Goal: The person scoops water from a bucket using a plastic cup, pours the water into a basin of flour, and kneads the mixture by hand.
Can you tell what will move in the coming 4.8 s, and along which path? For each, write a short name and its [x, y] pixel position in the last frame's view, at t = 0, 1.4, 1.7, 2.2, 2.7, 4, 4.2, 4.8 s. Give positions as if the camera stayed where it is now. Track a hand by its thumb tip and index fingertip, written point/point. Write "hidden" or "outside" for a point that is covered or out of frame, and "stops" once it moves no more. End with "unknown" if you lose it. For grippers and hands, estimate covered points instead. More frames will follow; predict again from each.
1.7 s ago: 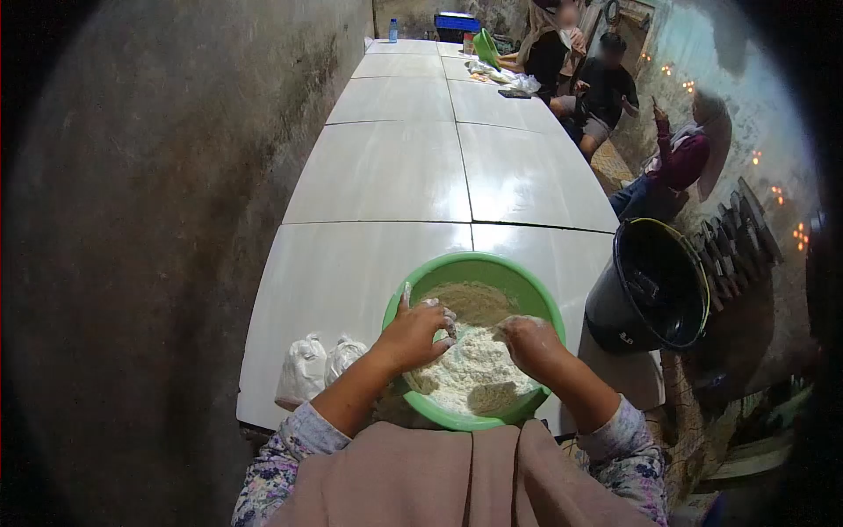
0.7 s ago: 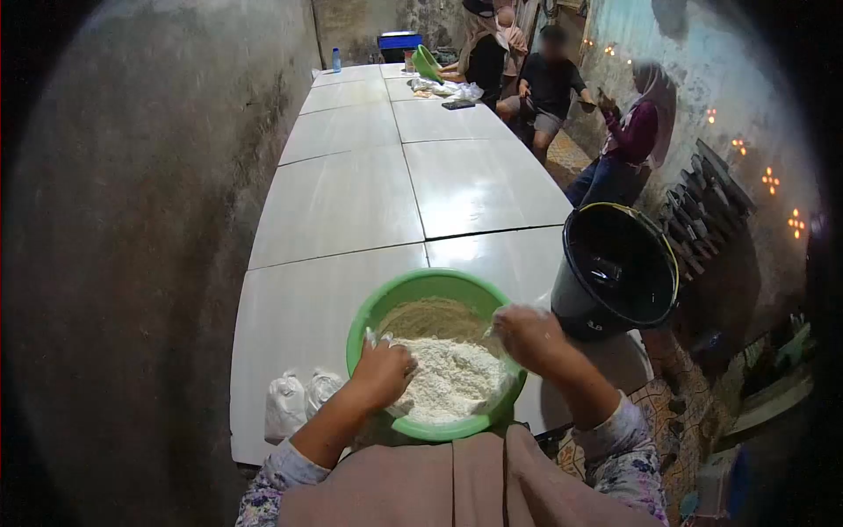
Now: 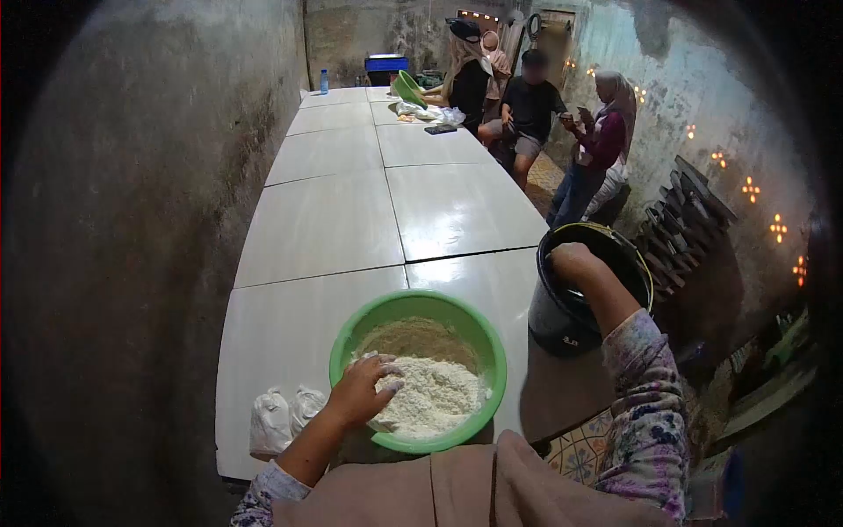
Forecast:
clear plastic cup: hidden [592, 245] [532, 250] [448, 319] [443, 326] [433, 349] [444, 341] [483, 347]
left hand: [399, 385]/[396, 367] [397, 382]/[395, 366] [392, 378]/[392, 365] [381, 374]/[384, 366] stops
right hand: [563, 266]/[556, 265] [617, 233]/[613, 233] [571, 237]/[565, 233] [466, 323]/[467, 305] [461, 333]/[460, 326] [445, 363]/[443, 359] [461, 355]/[456, 349] [497, 362]/[496, 356]

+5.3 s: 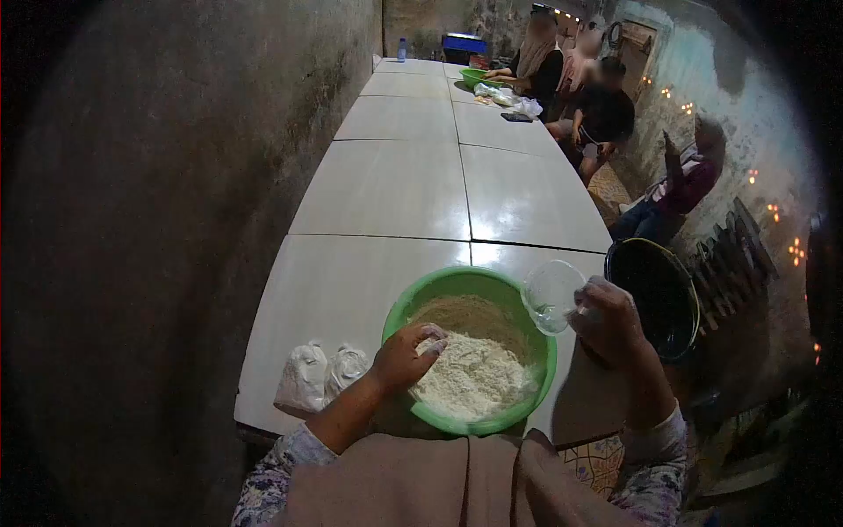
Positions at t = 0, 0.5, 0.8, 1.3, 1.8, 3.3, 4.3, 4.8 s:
clear plastic cup: [552, 296] [665, 292] [632, 292] [629, 286] stops
left hand: [443, 343]/[443, 335] [442, 343]/[443, 336] [441, 342]/[443, 335] [442, 342]/[442, 336] [437, 339]/[439, 336] [440, 341]/[442, 333] [409, 316]/[426, 326] [418, 319]/[431, 328]
right hand: [575, 313]/[582, 302] [675, 297]/[684, 288] [633, 297]/[645, 272] [509, 351]/[502, 331] [481, 341]/[472, 325] [499, 395]/[487, 386] [471, 346]/[460, 334] [489, 334]/[475, 329]

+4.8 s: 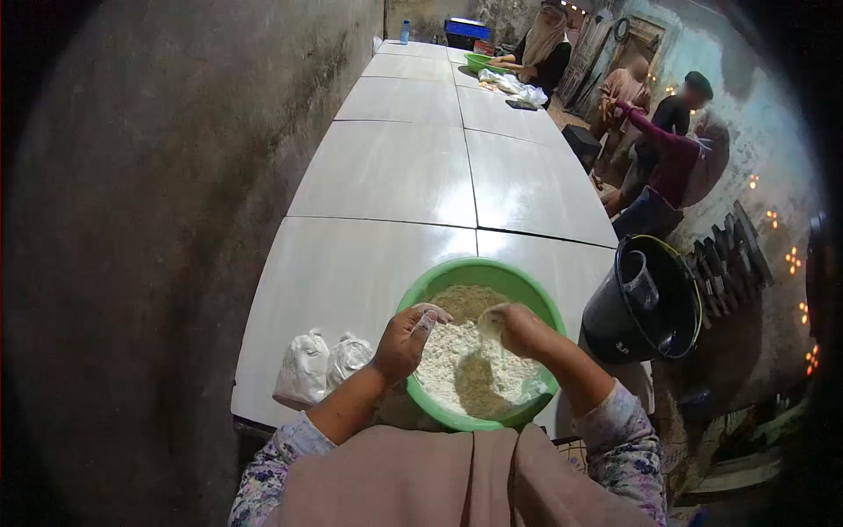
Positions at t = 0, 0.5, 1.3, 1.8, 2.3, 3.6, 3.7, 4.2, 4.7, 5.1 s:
left hand: [432, 311]/[444, 320] [437, 317]/[448, 321] [443, 320]/[452, 322] [447, 321]/[451, 320] [444, 322]/[452, 320] [448, 323]/[452, 320] [448, 322]/[452, 319] [448, 323]/[453, 320] [449, 324]/[455, 322] [442, 321]/[452, 320]
right hand: [500, 326]/[486, 320] [456, 355]/[443, 340] [514, 333]/[495, 326] [470, 353]/[467, 339] [508, 347]/[498, 344] [515, 339]/[490, 333] [521, 343]/[491, 335] [501, 347]/[480, 339] [485, 355]/[480, 350] [428, 327]/[433, 316]

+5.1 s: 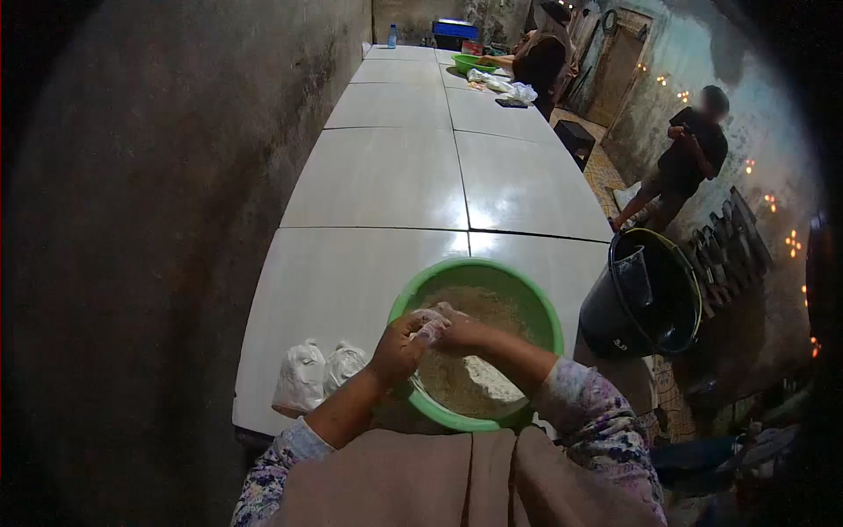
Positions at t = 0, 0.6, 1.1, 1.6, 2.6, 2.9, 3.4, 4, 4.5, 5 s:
left hand: [433, 326]/[443, 325] [437, 327]/[446, 324] [438, 325]/[445, 323] [439, 326]/[445, 324] [439, 326]/[446, 323] [439, 327]/[445, 326] [443, 328]/[449, 326] [443, 327]/[448, 325] [451, 331]/[452, 323] [449, 334]/[449, 326]
right hand: [421, 333]/[427, 321] [486, 324]/[480, 317] [480, 373]/[470, 369] [499, 335]/[485, 328] [498, 335]/[483, 331] [511, 353]/[494, 340] [482, 358]/[472, 351] [498, 371]/[460, 358] [478, 366]/[456, 361] [476, 339]/[465, 311]

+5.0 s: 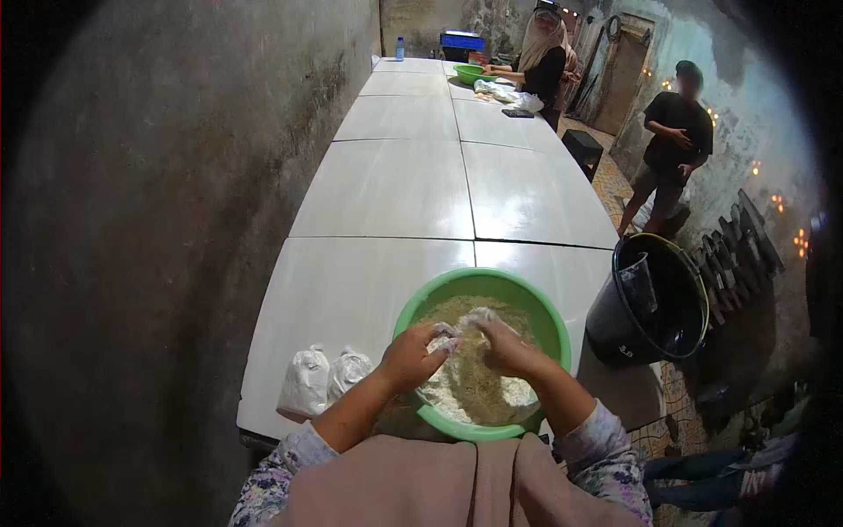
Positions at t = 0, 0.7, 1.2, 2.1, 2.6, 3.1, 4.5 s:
left hand: [450, 340]/[450, 332] [459, 346]/[454, 335] [460, 365]/[451, 345] [459, 390]/[459, 370] [462, 351]/[457, 338] [492, 402]/[499, 397] [483, 293]/[475, 260]
right hand: [478, 346]/[468, 318] [481, 358]/[464, 342] [490, 386]/[474, 370] [487, 399]/[469, 388] [504, 350]/[491, 347] [518, 346]/[505, 331] [480, 361]/[465, 358]

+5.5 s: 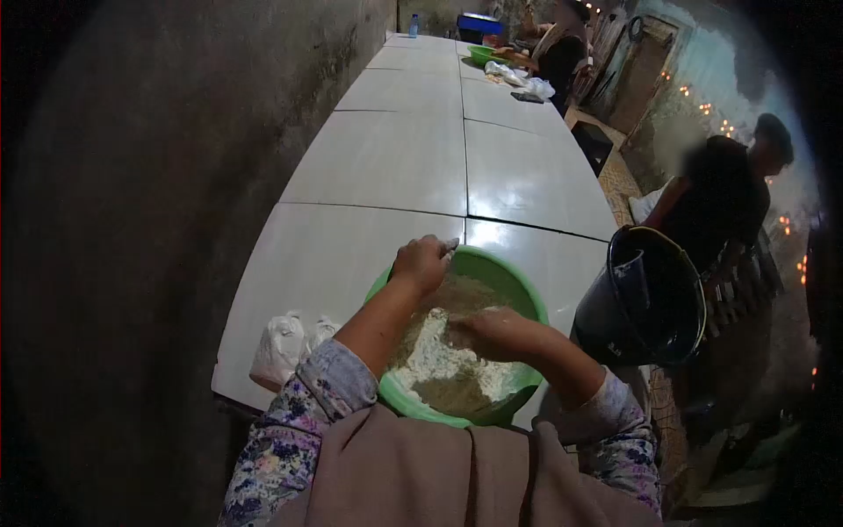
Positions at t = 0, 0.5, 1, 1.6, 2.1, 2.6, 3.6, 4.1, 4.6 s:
left hand: [448, 252]/[446, 245] [447, 251]/[450, 241] [444, 251]/[441, 234] [424, 252]/[417, 252] [411, 273]/[398, 248] [427, 355]/[428, 342] [405, 338]/[411, 333] [393, 328]/[403, 324] [404, 333]/[407, 336]
right hand: [467, 335]/[455, 330] [484, 394]/[461, 383] [479, 315]/[459, 301] [473, 383]/[445, 377] [481, 323]/[473, 308] [472, 384]/[462, 381] [462, 293]/[460, 282] [445, 358]/[432, 350] [468, 297]/[480, 282]

